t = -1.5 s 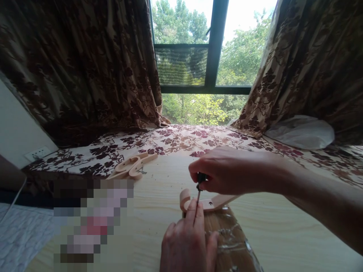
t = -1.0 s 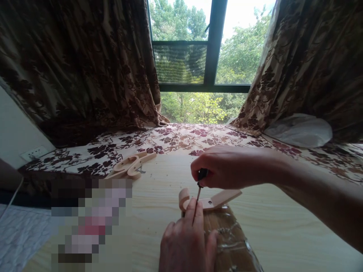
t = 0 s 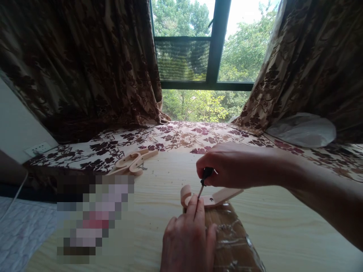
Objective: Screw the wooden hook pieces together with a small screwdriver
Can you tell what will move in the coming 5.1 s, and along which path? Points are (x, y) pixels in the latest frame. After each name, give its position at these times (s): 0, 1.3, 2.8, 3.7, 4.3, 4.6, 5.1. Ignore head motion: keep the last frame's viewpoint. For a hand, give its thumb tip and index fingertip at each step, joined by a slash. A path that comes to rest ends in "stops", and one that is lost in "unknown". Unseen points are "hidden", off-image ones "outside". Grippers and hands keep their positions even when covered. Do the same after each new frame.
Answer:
small black-handled screwdriver: (204, 181) (204, 180) (201, 181) (197, 189) (202, 190) (199, 191) (198, 195)
left hand: (204, 225)/(200, 198) (201, 222)/(201, 197) (199, 225)/(200, 200) (196, 228)/(199, 202) stops
right hand: (210, 180)/(209, 183) (211, 176)/(209, 180) (205, 179)/(201, 183) (201, 185)/(209, 190) (206, 187)/(215, 190) (207, 185)/(209, 190) (210, 186)/(211, 193)

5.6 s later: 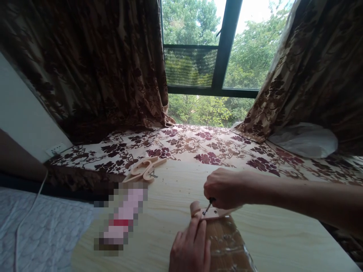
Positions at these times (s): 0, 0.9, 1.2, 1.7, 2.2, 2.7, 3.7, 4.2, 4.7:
curved wooden hook with two screws: (211, 213) (220, 214) stops
left hand: (200, 240)/(205, 222) (196, 229)/(199, 219) (212, 246)/(212, 216) (215, 238)/(214, 211) (214, 237)/(213, 212) (212, 234)/(213, 212) (211, 233)/(212, 213) (211, 234)/(214, 213) (210, 233)/(212, 210)
right hand: (218, 201)/(217, 201) (224, 201)/(222, 202) (222, 202)/(219, 201) (221, 201)/(217, 199) (217, 199)/(214, 198) (219, 194)/(220, 199) (217, 204)/(221, 206) (217, 202)/(216, 201) (213, 195)/(211, 195)

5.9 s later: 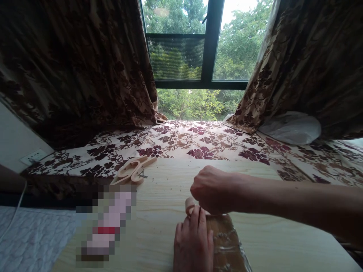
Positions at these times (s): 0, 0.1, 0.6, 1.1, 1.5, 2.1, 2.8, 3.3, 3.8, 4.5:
small black-handled screwdriver: (200, 206) (201, 205) (203, 202) (201, 206) (201, 203) (204, 199) (201, 204) (202, 198) (208, 195) (202, 199)
right hand: (204, 201)/(204, 201) (203, 199)/(204, 198) (207, 195)/(210, 195) (204, 196)/(206, 197) (203, 198)/(208, 196) (209, 191)/(208, 197) (204, 197)/(207, 200) (207, 195)/(209, 195) (217, 194)/(225, 198) (207, 196)/(210, 199)

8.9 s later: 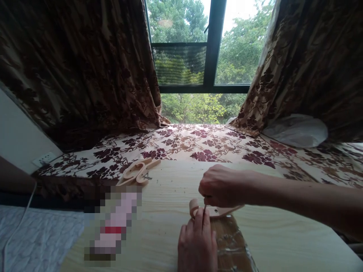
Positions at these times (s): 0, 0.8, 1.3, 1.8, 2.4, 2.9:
small black-handled screwdriver: (205, 203) (207, 200) (207, 198) (239, 198) (238, 228) (238, 227)
left hand: (203, 231)/(207, 210) (203, 231)/(207, 209) (205, 231)/(209, 210) (196, 227)/(192, 211) (207, 212)/(198, 197) (207, 214)/(203, 206)
right hand: (209, 198)/(213, 199) (212, 196)/(211, 200) (206, 196)/(209, 196) (240, 195)/(241, 197) (242, 222)/(241, 225) (243, 219)/(242, 221)

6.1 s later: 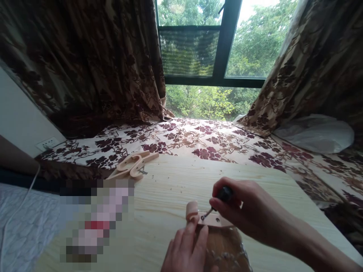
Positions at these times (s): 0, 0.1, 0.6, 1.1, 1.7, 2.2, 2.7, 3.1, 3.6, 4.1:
small black-handled screwdriver: (216, 204) (215, 205) (208, 198) (205, 197) (209, 198) (206, 199) (206, 201) (207, 200) (209, 201) (218, 205)
curved wooden hook with two screws: (213, 219) (213, 219) (213, 219) (212, 217) (213, 217) (211, 216) (211, 216) (212, 216) (213, 218) (220, 221)
left hand: (206, 264)/(206, 226) (206, 260)/(204, 222) (212, 246)/(205, 216) (209, 242)/(205, 215) (207, 240)/(205, 214) (202, 236)/(204, 212) (203, 236)/(204, 213) (204, 238)/(204, 213) (209, 241)/(207, 214) (219, 249)/(216, 219)
right hand: (213, 202)/(218, 207) (212, 203)/(216, 207) (205, 196)/(209, 198) (206, 195)/(206, 193) (210, 199)/(206, 195) (211, 200)/(202, 196) (215, 201)/(208, 202) (215, 198)/(207, 197) (215, 201)/(208, 199) (225, 207)/(218, 207)

